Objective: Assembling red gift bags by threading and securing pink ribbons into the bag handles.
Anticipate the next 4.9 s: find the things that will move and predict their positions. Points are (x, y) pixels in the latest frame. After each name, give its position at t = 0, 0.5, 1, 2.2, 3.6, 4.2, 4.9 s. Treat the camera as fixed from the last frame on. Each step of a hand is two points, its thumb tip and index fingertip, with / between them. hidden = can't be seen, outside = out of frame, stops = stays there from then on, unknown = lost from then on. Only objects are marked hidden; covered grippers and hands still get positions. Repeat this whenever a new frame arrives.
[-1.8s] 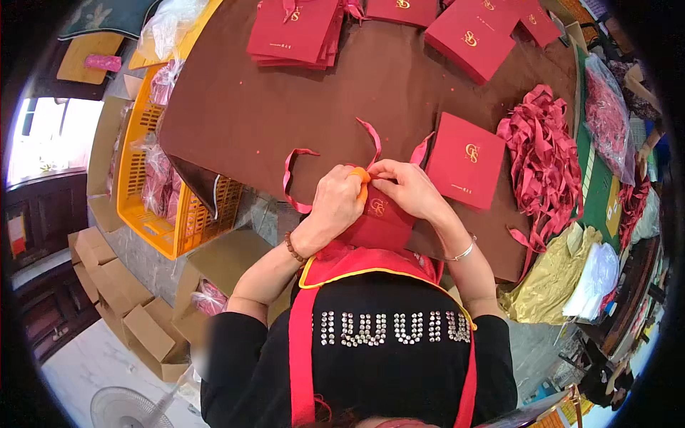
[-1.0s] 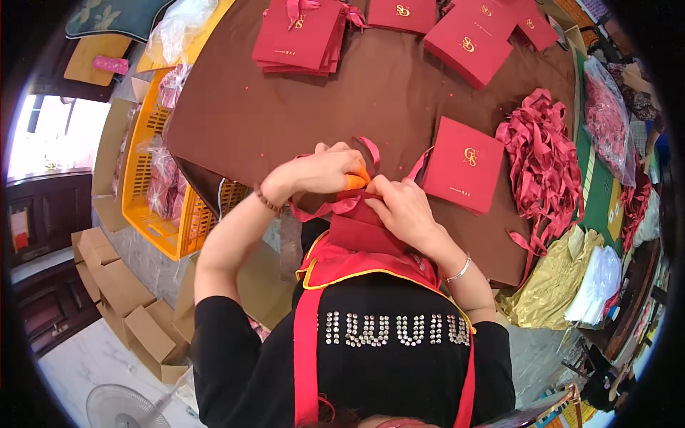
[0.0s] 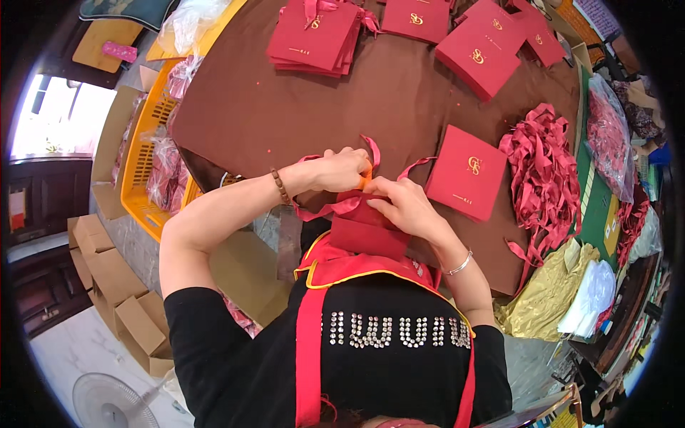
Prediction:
pink ribbon: (321, 211) (321, 200) (316, 179) (359, 180) hidden (364, 218) (350, 217)
pink ribbon: (374, 150) (383, 149) (383, 150) (408, 171) (410, 175) (402, 181) (401, 185)
left hand: (364, 186)/(359, 184) (329, 116)/(326, 112) (279, 128)/(275, 127) (361, 178)/(362, 171) (379, 215)/(384, 205) (370, 190)/(373, 194) (376, 201)/(377, 203)
right hand: (374, 201)/(372, 191) (376, 197)/(373, 180) (394, 204)/(395, 185) (399, 204)/(401, 193) (398, 213)/(400, 202) (392, 220)/(392, 208) (391, 219)/(391, 210)

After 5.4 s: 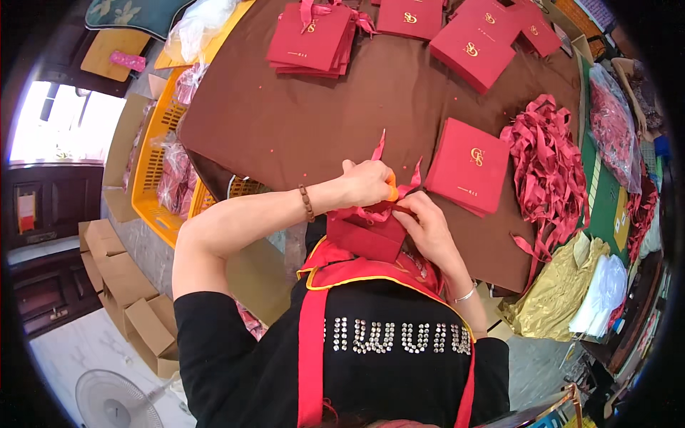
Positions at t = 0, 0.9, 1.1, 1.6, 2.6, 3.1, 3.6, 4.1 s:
red gift bag: (366, 229) (364, 218) (363, 219) (364, 219) (360, 223) (352, 214) (365, 197) (362, 191)
pink ribbon: (362, 215) (364, 218) (362, 221) (358, 222) (352, 226) (358, 196) (385, 173) (389, 171)
pink ribbon: (408, 184) (372, 158) (370, 155) (376, 164) (392, 191) (385, 156) (396, 147) (401, 145)
left hand: (386, 194)/(384, 196) (360, 151)/(357, 135) (365, 166)/(363, 142) (359, 168)/(365, 158) (390, 181)/(373, 180) (388, 145)/(384, 141) (346, 118)/(348, 96) (343, 185)/(351, 157)
right hand: (398, 215)/(400, 206) (393, 218)/(396, 204) (391, 220)/(393, 205) (390, 220)/(393, 206) (385, 224)/(387, 207) (378, 233)/(386, 199) (387, 218)/(408, 178) (398, 182)/(407, 174)

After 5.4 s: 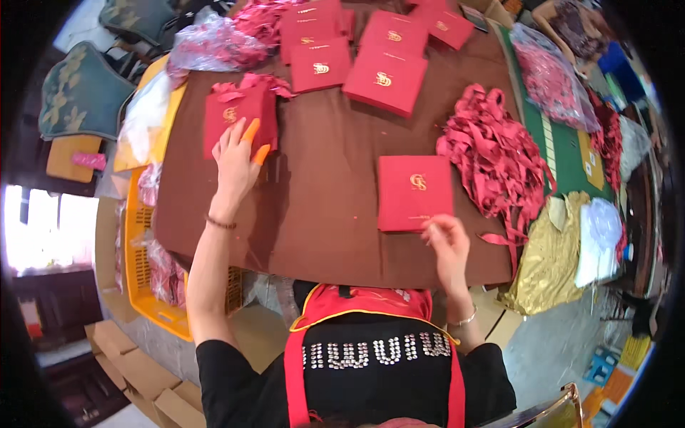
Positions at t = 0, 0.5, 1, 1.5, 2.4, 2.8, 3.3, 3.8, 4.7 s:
red gift bag: (415, 193) (409, 192) (400, 200) (412, 198) (412, 198) (412, 198) (411, 197) (406, 218) (358, 267)
pink ribbon: hidden hidden hidden hidden (349, 228) (339, 250) (355, 240) (366, 259) (295, 271)
left hand: (270, 151)/(258, 123) (383, 207)/(380, 179) (368, 212)/(367, 183) (365, 206)/(364, 182) (340, 246)/(358, 206) (343, 217)/(352, 202) (359, 221)/(363, 218) (373, 249)/(374, 248) (299, 246)/(292, 239)
right hand: (430, 228)/(431, 220) (430, 224)/(440, 206) (428, 223)/(435, 212) (490, 211)/(492, 210) (362, 198)/(351, 201) (352, 219)/(345, 230) (417, 167)/(419, 155) (425, 186)/(431, 183) (358, 238)/(356, 235)

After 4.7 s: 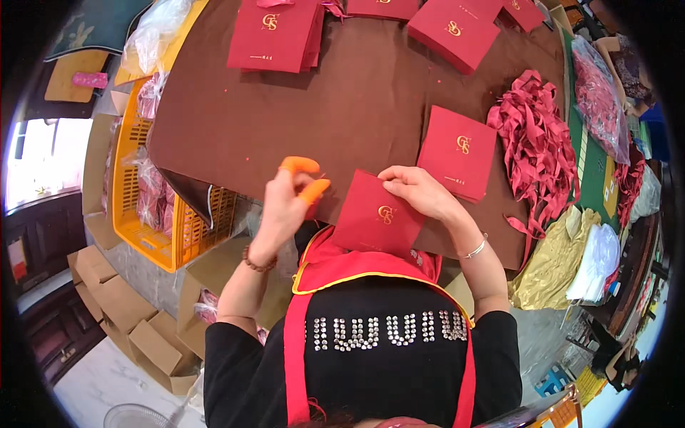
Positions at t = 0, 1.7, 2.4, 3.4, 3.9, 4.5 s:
red gift bag: (379, 216) (383, 222) (370, 228) (368, 218) (370, 185) (366, 203)
pink ribbon: (311, 209) (364, 179) (342, 215) (365, 169) (307, 188) (281, 152)
left hand: (321, 180)/(315, 170) (362, 200)/(361, 195) (357, 188)/(357, 186) (362, 186)/(352, 141) (267, 233)/(265, 203) (287, 159)/(294, 150)
right hand: (386, 184)/(383, 181) (386, 192)/(377, 182) (373, 204)/(376, 195) (378, 180)/(376, 169) (369, 149)/(365, 142) (363, 172)/(360, 162)

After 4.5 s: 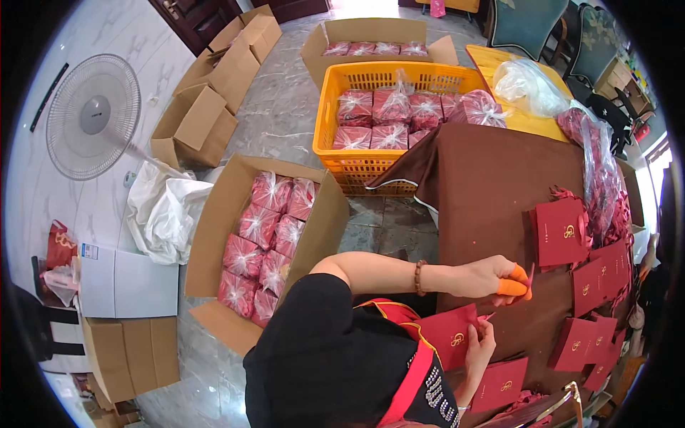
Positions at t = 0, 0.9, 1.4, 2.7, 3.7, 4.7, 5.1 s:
red gift bag: (447, 337) (442, 350) (436, 337) (436, 348) (437, 347) (433, 340) (432, 340)
pink ribbon: (516, 295) (476, 336) (470, 310) (441, 308) (438, 339) (427, 334) (427, 334)
left hand: (514, 302)/(517, 302) (478, 338)/(478, 334) (468, 315)/(474, 311) (450, 347)/(455, 346) (466, 340)/(472, 337) (466, 345)/(463, 342) (461, 348)/(457, 343)
right hand: (471, 327)/(477, 321) (468, 345)/(471, 340) (459, 357)/(468, 349) (452, 358)/(453, 357) (456, 360)/(461, 357) (451, 358)/(457, 360) (450, 354)/(455, 356)

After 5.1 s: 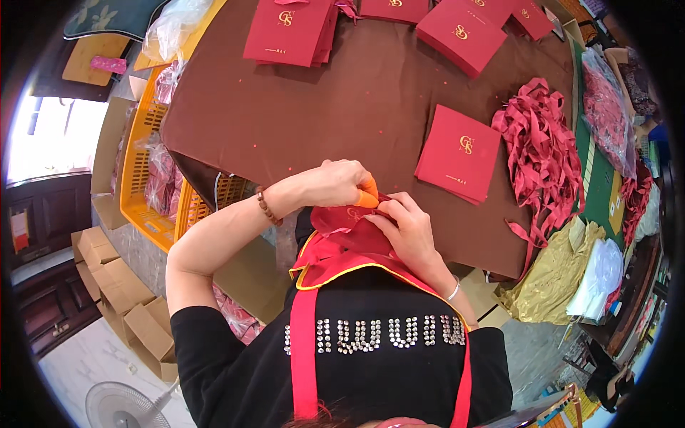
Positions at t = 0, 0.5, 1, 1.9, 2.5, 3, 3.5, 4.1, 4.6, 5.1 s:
red gift bag: (351, 227) (351, 228) (345, 225) (309, 163) (359, 159) (353, 157) (353, 157) (353, 157) (356, 165) (360, 192)
pink ribbon: (340, 230) (366, 211) (359, 198) (345, 131) (394, 106) (389, 106) (389, 106) (389, 106) (395, 106) (390, 124)
pink ribbon: hidden hidden hidden hidden hidden hidden (505, 151) (316, 204) (315, 144) (332, 159)
left hand: (368, 201)/(366, 200) (375, 188)/(368, 189) (373, 163)/(369, 162) (311, 151)/(346, 136) (327, 150)/(328, 129) (392, 218)/(405, 204) (398, 200)/(407, 180) (280, 134)/(280, 110) (310, 146)/(312, 134) (330, 164)/(329, 159)
right hand: (370, 218)/(378, 210) (376, 222)/(379, 215) (364, 227)/(371, 200) (354, 184)/(379, 140) (506, 153)/(509, 145) (516, 164)/(522, 159) (506, 156)/(499, 159) (350, 234)/(346, 222) (349, 139)/(346, 119) (358, 159)/(362, 153)

